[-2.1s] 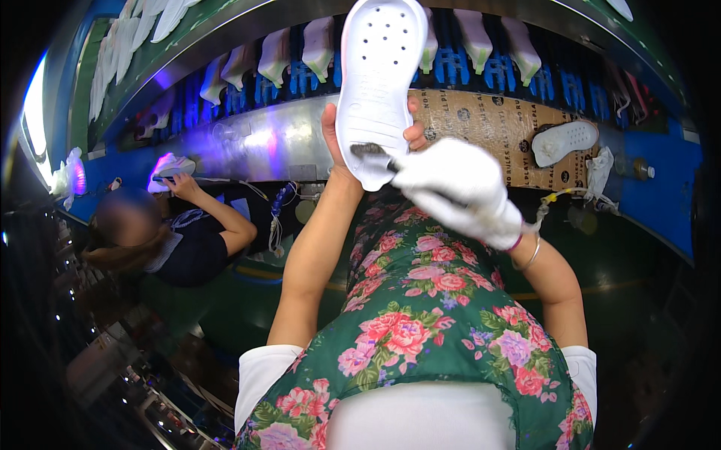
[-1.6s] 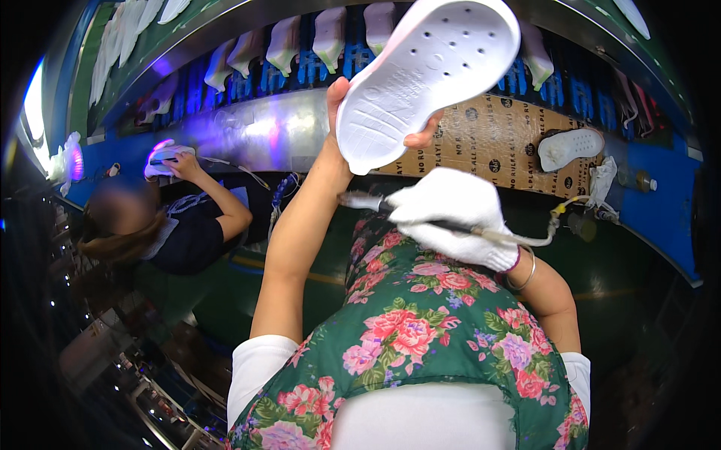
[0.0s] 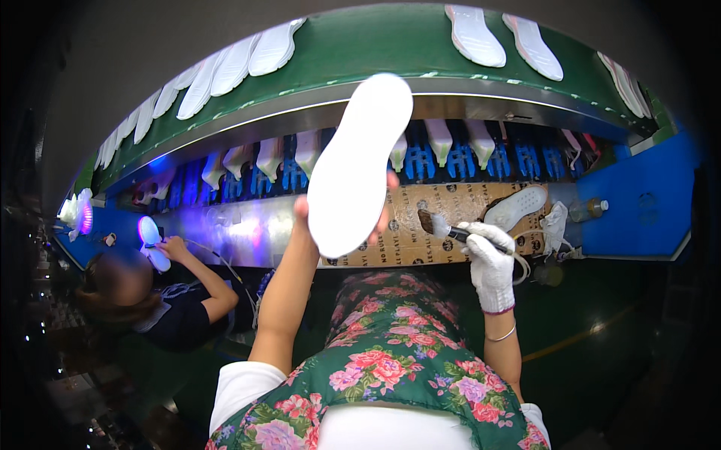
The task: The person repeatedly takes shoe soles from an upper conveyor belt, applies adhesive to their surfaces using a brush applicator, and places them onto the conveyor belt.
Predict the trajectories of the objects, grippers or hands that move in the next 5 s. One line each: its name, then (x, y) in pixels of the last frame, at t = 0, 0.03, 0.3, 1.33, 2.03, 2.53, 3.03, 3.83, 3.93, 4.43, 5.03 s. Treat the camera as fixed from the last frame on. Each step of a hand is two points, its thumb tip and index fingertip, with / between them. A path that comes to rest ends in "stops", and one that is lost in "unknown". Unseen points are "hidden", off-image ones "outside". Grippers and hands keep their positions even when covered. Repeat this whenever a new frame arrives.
white perforated shoe sole: (358, 165) (367, 124) (404, 50) (462, 63) stops
white perforated shoe sole: (274, 47) (274, 47) (274, 47) (266, 62) (314, 292) (316, 253) (325, 250) (296, 227) (293, 219) (287, 211) (320, 206)
black adhesive brush with hose: (458, 234) (455, 235) (425, 244) (409, 237) (333, 253) (337, 225) (338, 239) (327, 249) (323, 256) (329, 260) (331, 275)
left hand: (302, 161)/(390, 130) (313, 123)/(398, 101) (365, 52)/(418, 43) (263, 92)/(258, 89) (303, 228)/(323, 225) (297, 240)/(361, 234) (309, 233)/(366, 217) (263, 228)/(329, 206) (265, 224)/(330, 205) (253, 214)/(314, 195) (292, 188)/(352, 191)
right hand: (466, 240)/(466, 228) (464, 241)/(465, 230) (431, 247)/(432, 238) (419, 236)/(417, 227) (346, 260)/(340, 245) (348, 236)/(342, 220) (352, 246)/(346, 235) (340, 273)/(326, 264) (336, 276)/(320, 272) (340, 279)/(330, 273) (348, 296)/(331, 288)

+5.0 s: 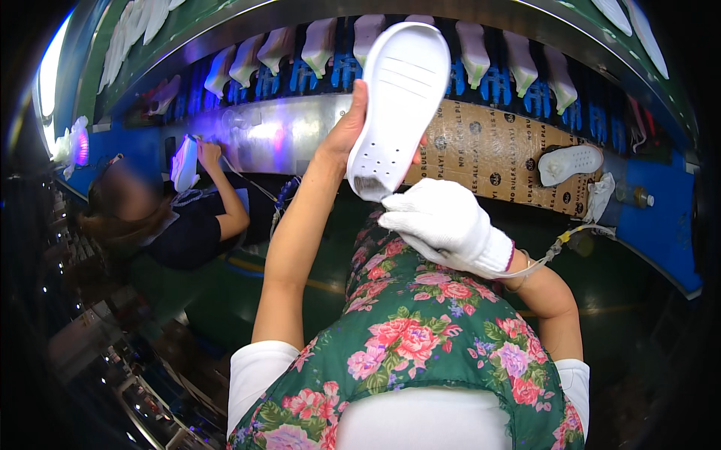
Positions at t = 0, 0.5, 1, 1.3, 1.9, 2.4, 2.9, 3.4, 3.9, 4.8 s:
white perforated shoe sole: (398, 110) (427, 150) (419, 147) (408, 122) (409, 133) (409, 133) (422, 135) (424, 131) (424, 125) (405, 104)
black adhesive brush with hose: (389, 200) (390, 212) (406, 189) (448, 152) (435, 157) (441, 132) (440, 128) (441, 129) (447, 129) (449, 143)
left hand: (345, 81)/(421, 95) (439, 112)/(438, 131) (449, 118)/(434, 128) (377, 80)/(434, 100) (352, 123)/(409, 106) (363, 134)/(432, 107) (389, 143)/(451, 124) (391, 139)/(451, 126) (393, 134)/(459, 120) (358, 107)/(443, 92)
right hand: (404, 229)/(388, 219) (410, 229)/(400, 220) (418, 207)/(411, 199) (458, 164)/(455, 145) (445, 176)/(445, 156) (453, 166)/(456, 142) (450, 166)/(454, 139) (450, 175)/(453, 146) (455, 164)/(461, 142) (456, 171)/(459, 156)

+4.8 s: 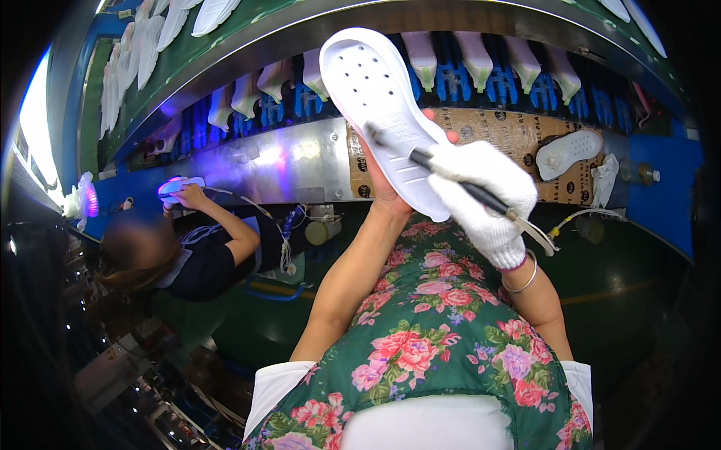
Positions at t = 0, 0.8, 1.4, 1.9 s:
white perforated shoe sole: (385, 124) (371, 111) (413, 119) (443, 119)
black adhesive brush with hose: (424, 159) (408, 190) (414, 197) (406, 206)
left hand: (342, 133)/(420, 106) (322, 132)/(406, 99) (324, 120)/(420, 112) (348, 100)/(438, 103)
right hand: (436, 184)/(435, 170) (424, 213)/(415, 200) (430, 221)/(424, 209) (422, 230)/(415, 222)

